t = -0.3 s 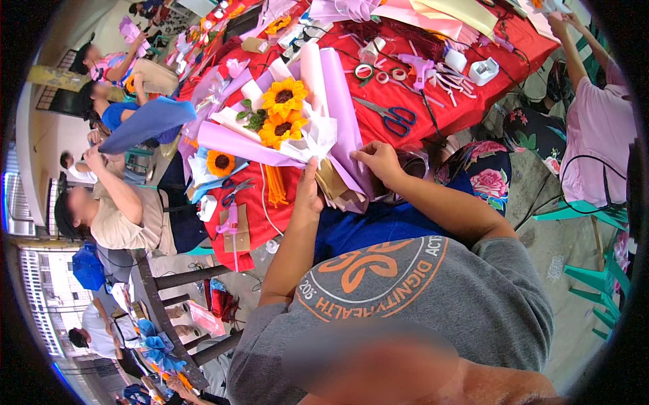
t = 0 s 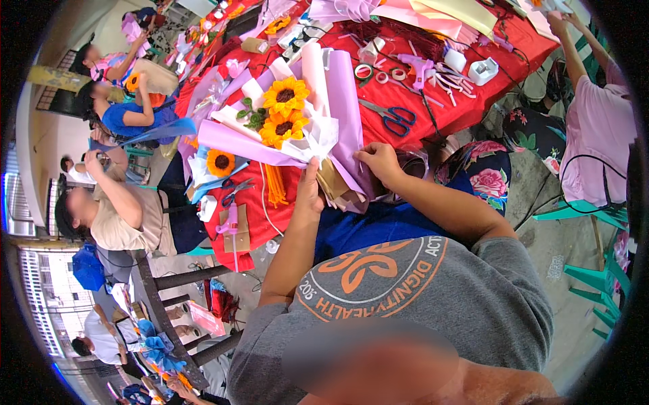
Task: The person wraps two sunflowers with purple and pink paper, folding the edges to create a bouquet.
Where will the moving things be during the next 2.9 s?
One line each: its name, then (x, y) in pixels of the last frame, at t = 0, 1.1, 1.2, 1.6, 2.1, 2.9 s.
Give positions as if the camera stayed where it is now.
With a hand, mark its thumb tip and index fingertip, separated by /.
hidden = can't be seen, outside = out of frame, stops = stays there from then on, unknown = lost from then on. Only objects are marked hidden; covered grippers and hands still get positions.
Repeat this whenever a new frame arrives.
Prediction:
sunflower bouquet wrapped in purple and pink paper: (290, 115) (290, 114) (292, 111) (289, 116) (276, 116) (275, 117)
right hand: (357, 155)/(363, 155) (356, 151)/(362, 143) (358, 151)/(364, 143) (362, 152)/(368, 140) (356, 139)/(363, 124) (346, 142)/(351, 140)

